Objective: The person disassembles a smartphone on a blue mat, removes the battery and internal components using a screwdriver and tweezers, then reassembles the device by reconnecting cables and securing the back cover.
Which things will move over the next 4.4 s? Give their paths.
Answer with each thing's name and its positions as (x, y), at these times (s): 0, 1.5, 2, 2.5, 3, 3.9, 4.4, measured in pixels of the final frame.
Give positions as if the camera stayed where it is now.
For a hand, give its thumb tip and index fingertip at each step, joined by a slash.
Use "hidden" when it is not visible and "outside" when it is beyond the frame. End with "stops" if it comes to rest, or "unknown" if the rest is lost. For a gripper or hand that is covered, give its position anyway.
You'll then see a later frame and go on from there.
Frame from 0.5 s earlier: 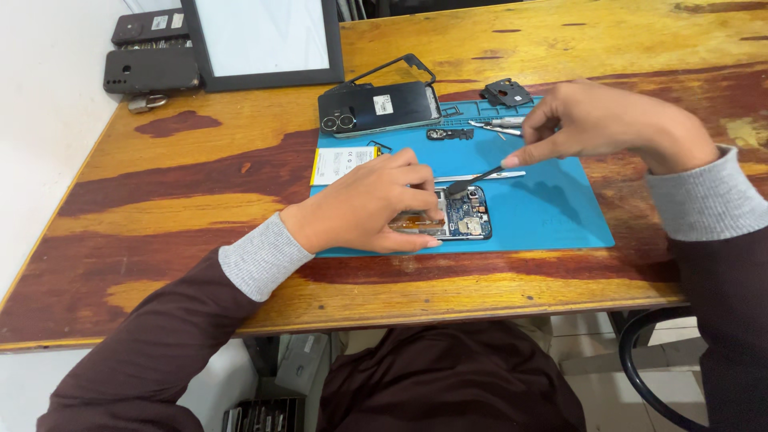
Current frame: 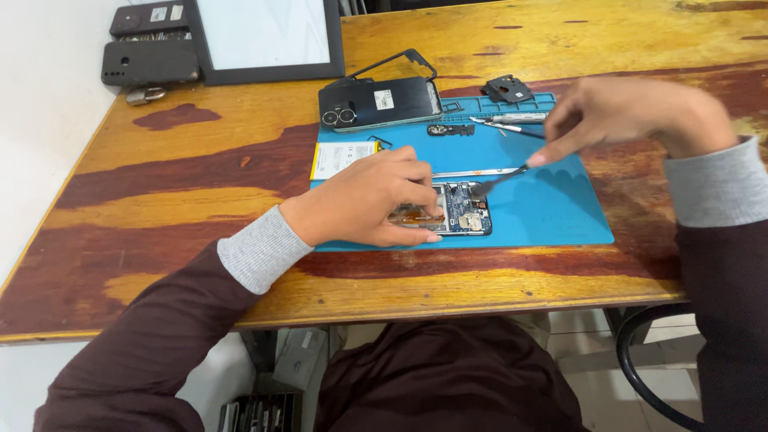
black cleaning brush: (522, 169) (455, 242) (462, 215) (459, 201) (465, 198) (447, 194) (465, 136)
blue phone motherboard: (467, 209) (466, 209) (474, 197) (471, 190) (468, 200) (422, 154) (411, 148)
left hand: (431, 244)/(427, 219) (424, 247)/(424, 217) (422, 244)/(429, 215) (440, 240)/(439, 212) (440, 228)/(440, 213) (431, 171)/(440, 156) (426, 157)/(408, 158)
right hand: (531, 167)/(566, 158) (478, 244)/(456, 221) (484, 214)/(464, 205) (478, 209)/(454, 201) (485, 228)/(458, 176) (462, 201)/(436, 127) (455, 153)/(453, 155)

